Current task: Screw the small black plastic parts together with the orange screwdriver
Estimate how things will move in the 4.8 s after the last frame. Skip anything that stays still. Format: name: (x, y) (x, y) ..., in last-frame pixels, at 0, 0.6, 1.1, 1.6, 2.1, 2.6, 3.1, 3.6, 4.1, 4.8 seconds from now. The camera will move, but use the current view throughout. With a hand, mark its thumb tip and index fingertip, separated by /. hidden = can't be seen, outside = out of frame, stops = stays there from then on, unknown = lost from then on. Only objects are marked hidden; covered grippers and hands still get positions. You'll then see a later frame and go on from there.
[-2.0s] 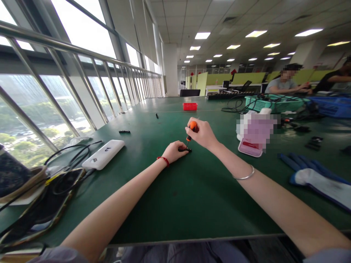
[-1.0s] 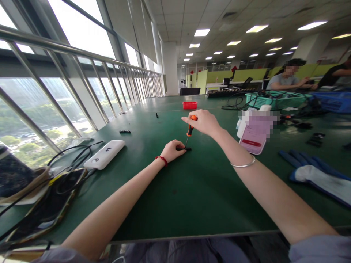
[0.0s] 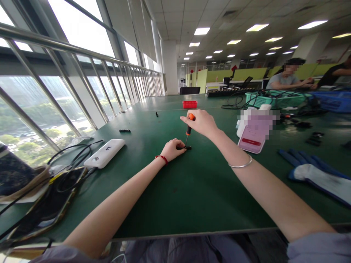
right hand: (184, 120)/(188, 122) (183, 122)/(187, 123) (189, 118)/(193, 125) (193, 120)/(195, 126) (193, 120)/(195, 126) (193, 119)/(195, 126) (188, 120)/(192, 124) (191, 118)/(192, 123) (190, 120)/(192, 122) (189, 120)/(191, 122)

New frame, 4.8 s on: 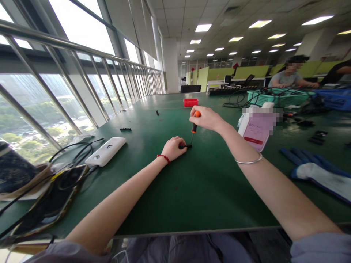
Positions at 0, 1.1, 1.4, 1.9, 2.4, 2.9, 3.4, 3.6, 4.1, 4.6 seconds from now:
orange and black screwdriver: (194, 127) (197, 142) (196, 143) (196, 144) (195, 146) (196, 142) (197, 142) (196, 142) (202, 137) (195, 145)
small black plastic part: (186, 145) (187, 143) (188, 145) (188, 146) (188, 148) (189, 145) (187, 142) (187, 143) (185, 147) (132, 146)
left hand: (186, 149)/(185, 148) (186, 146)/(185, 144) (187, 147)/(187, 146) (187, 147)/(188, 147) (186, 147)/(186, 148) (188, 146)/(188, 144) (187, 144)/(188, 142) (186, 145)/(187, 144) (183, 149)/(184, 150) (133, 147)/(130, 148)
right hand: (190, 118)/(193, 120) (191, 146)/(191, 143) (192, 147)/(191, 145) (191, 149)/(191, 147) (190, 150)/(190, 148) (190, 145)/(190, 145) (191, 145)/(190, 144) (190, 145)/(190, 143) (197, 139)/(196, 140) (191, 150)/(190, 147)

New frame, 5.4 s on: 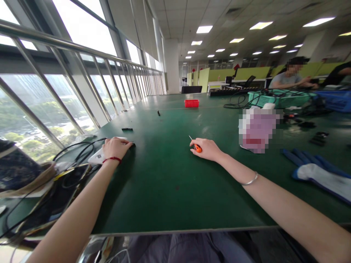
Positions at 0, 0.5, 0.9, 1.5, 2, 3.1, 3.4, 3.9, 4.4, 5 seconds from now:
orange and black screwdriver: (195, 145) (195, 146) (196, 146) (200, 132) (205, 130) (195, 126) stops
small black plastic part: (133, 145) (134, 145) (154, 147) (187, 149) stops
left hand: (133, 143)/(128, 144) (133, 144)/(129, 146) (135, 144)/(136, 146) (185, 150)/(184, 151) (186, 150)/(186, 152) (188, 151)/(186, 149) (188, 150)/(187, 149) (188, 150)/(186, 150) (188, 149)/(187, 149) (185, 150)/(185, 149)
right hand: (192, 151)/(191, 148) (192, 151)/(191, 148) (191, 151)/(191, 148) (198, 134)/(199, 132) (204, 122)/(208, 127) (191, 116)/(193, 119) (191, 115)/(195, 121) (193, 121)/(192, 119) (191, 115)/(194, 122) (191, 119)/(192, 121)

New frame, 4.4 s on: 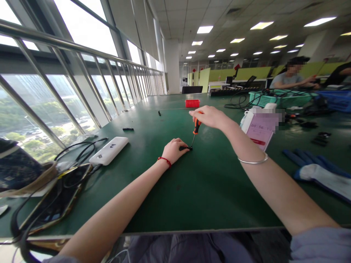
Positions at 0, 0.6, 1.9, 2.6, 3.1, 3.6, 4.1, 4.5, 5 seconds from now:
right hand: (192, 115)/(195, 122) (192, 119)/(193, 121) (193, 117)/(194, 121) (192, 117)/(196, 120) (194, 118)/(196, 121) (191, 118)/(195, 123) (192, 122)/(193, 120) (193, 123)/(191, 119) (191, 119)/(193, 124)

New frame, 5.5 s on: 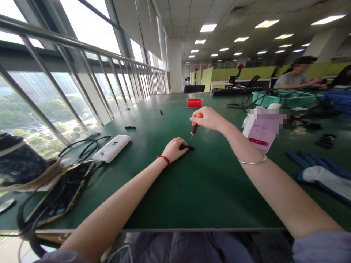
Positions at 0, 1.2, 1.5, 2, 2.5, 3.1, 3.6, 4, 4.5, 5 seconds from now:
right hand: (192, 120)/(194, 125) (182, 121)/(187, 118) (184, 122)/(187, 114) (183, 118)/(188, 121) (185, 123)/(185, 118) (182, 120)/(188, 123) (184, 119)/(190, 121) stops

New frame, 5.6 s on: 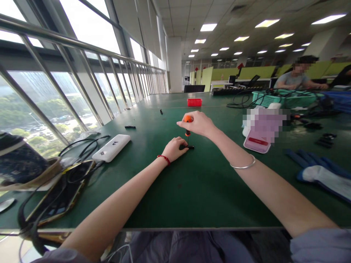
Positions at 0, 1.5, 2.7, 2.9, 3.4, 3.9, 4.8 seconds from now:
orange and black screwdriver: (188, 130) (193, 143) (195, 139) (195, 139) (201, 136) (199, 139) (197, 141)
small black plastic part: (188, 147) (192, 149) (192, 147) (191, 146) (187, 147) (138, 141) (137, 141)
left hand: (188, 149)/(187, 148) (191, 150)/(190, 152) (190, 147)/(190, 147) (190, 146)/(190, 146) (187, 151)/(188, 151) (139, 142)/(136, 142) (137, 140)/(132, 141)
right hand: (180, 124)/(184, 126) (193, 153)/(193, 151) (193, 146)/(192, 146) (193, 147)/(192, 146) (199, 141)/(197, 143) (197, 146)/(196, 147) (196, 148)/(195, 149)

